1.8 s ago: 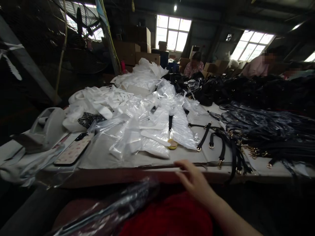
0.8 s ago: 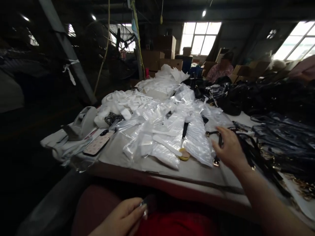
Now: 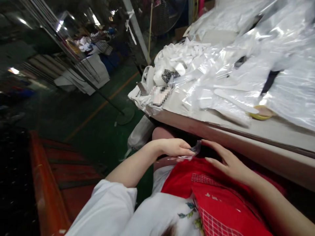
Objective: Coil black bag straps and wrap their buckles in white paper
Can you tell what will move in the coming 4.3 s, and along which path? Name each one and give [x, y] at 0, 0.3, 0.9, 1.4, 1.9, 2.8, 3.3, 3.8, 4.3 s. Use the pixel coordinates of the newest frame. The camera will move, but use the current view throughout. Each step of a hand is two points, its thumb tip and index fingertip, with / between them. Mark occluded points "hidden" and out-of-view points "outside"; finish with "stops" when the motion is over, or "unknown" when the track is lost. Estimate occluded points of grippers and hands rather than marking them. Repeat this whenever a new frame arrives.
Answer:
black strap in clear plastic sleeve: [195, 149] [198, 160] [200, 127] [198, 127] [194, 127] [187, 135] [192, 138] [198, 136] [187, 143]
left hand: [197, 155]/[184, 160] [189, 164]/[184, 168] [174, 129]/[182, 131] [177, 125]/[176, 134] [175, 131]/[174, 141] [185, 121]/[193, 120] [183, 128]/[189, 146] [187, 134]/[194, 142] [184, 130]/[187, 148]
right hand: [210, 157]/[205, 145] [206, 156]/[216, 165] [206, 155]/[197, 148] [209, 138]/[204, 125] [206, 137]/[202, 122] [182, 145]/[186, 151] [198, 138]/[191, 128] [202, 138]/[204, 148] [196, 153]/[187, 142]

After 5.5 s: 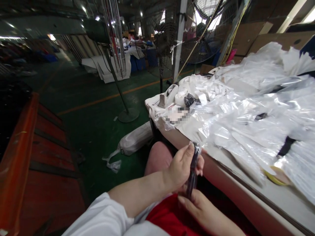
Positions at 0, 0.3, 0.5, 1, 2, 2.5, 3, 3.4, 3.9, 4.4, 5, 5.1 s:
black strap in clear plastic sleeve: [193, 167] [208, 180] [209, 182] [193, 143] [183, 124] [179, 125] [185, 129] [189, 164] [197, 166] [206, 173] [198, 165] [197, 165]
left hand: [191, 144]/[205, 153] [210, 187]/[203, 184] [207, 167]/[208, 198] [180, 129]/[193, 142] [168, 112]/[176, 118] [162, 110]/[173, 114] [168, 117]/[183, 130] [197, 161]/[198, 159] [199, 160]/[196, 159] [210, 171]/[199, 180] [194, 152]/[190, 171] [195, 154]/[189, 172]
right hand: [180, 197]/[174, 202] [230, 190]/[226, 204] [219, 173]/[211, 170] [209, 173]/[206, 165] [207, 178]/[196, 180] unknown

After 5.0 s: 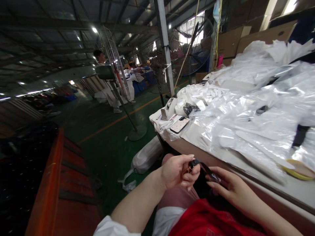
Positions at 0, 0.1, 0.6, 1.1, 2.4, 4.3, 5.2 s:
black strap in clear plastic sleeve: [204, 168] [203, 168] [205, 172] [212, 176] [216, 179] [209, 173] [211, 180]
left hand: [194, 155]/[194, 173] [196, 157]/[194, 175] [209, 173]/[199, 180] [207, 167]/[203, 181] [215, 172]/[217, 188] [196, 151]/[205, 179] [204, 170]/[195, 179]
right hand: [208, 182]/[204, 174] [209, 181]/[204, 179] [211, 175]/[204, 176] [218, 167]/[205, 161] [224, 171]/[216, 163] [221, 178]/[212, 164] [239, 198]/[238, 195]

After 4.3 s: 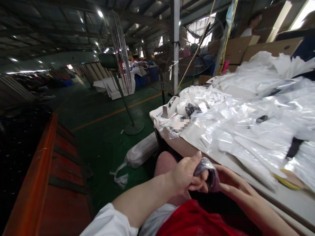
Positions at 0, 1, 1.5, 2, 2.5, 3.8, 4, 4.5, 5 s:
black strap in clear plastic sleeve: [208, 174] [207, 180] [208, 178] [196, 159] [210, 173] [216, 202] [216, 205] [218, 210] [216, 209]
left hand: [198, 151]/[205, 179] [202, 170]/[192, 178] [204, 169]/[196, 189] [187, 131]/[196, 138] [222, 186]/[209, 184] [214, 181]/[216, 182] [215, 184]/[218, 189] [218, 184]/[221, 190] [217, 187]/[219, 193]
right hand: [219, 179]/[210, 165] [233, 200]/[232, 197] [226, 196]/[218, 184] [200, 193]/[196, 210] [226, 189]/[222, 198] [212, 207]/[212, 204] [212, 208]/[213, 210] [215, 213]/[210, 211] [213, 212]/[212, 210]

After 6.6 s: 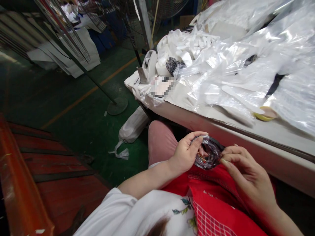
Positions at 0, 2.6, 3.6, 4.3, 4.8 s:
black strap in clear plastic sleeve: [208, 153] hidden [208, 159] stops
right hand: [225, 163]/[224, 167] [235, 97]/[232, 101] [227, 108]/[224, 108] stops

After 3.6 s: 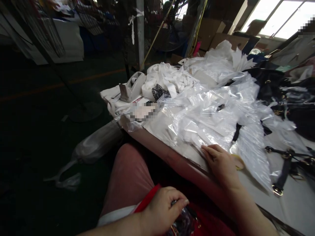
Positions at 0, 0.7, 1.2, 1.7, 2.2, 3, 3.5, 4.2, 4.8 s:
black strap in clear plastic sleeve: [182, 222] [183, 221] [183, 223] [183, 224] [183, 227] outside outside outside outside
white serrated paper strip: [202, 146] [202, 146] [202, 146] [202, 146] [205, 144] [189, 215] [186, 218] [185, 212] outside
white serrated paper strip: hidden hidden hidden hidden hidden hidden [188, 204] [186, 203] [233, 128]
left hand: [187, 201]/[189, 207] [187, 200]/[190, 205] [188, 202]/[191, 206] [189, 203]/[191, 206] [191, 209]/[193, 210] [189, 222]/[193, 223] [186, 216]/[188, 227] [183, 215]/[186, 225] [184, 211]/[184, 224]
right hand: [204, 150]/[201, 149] [203, 149]/[201, 150] [203, 148]/[201, 149] [203, 150]/[201, 149] [202, 148]/[200, 150] [194, 222]/[197, 226] [193, 231]/[195, 231] [185, 211]/[182, 211] [228, 138]/[236, 124]

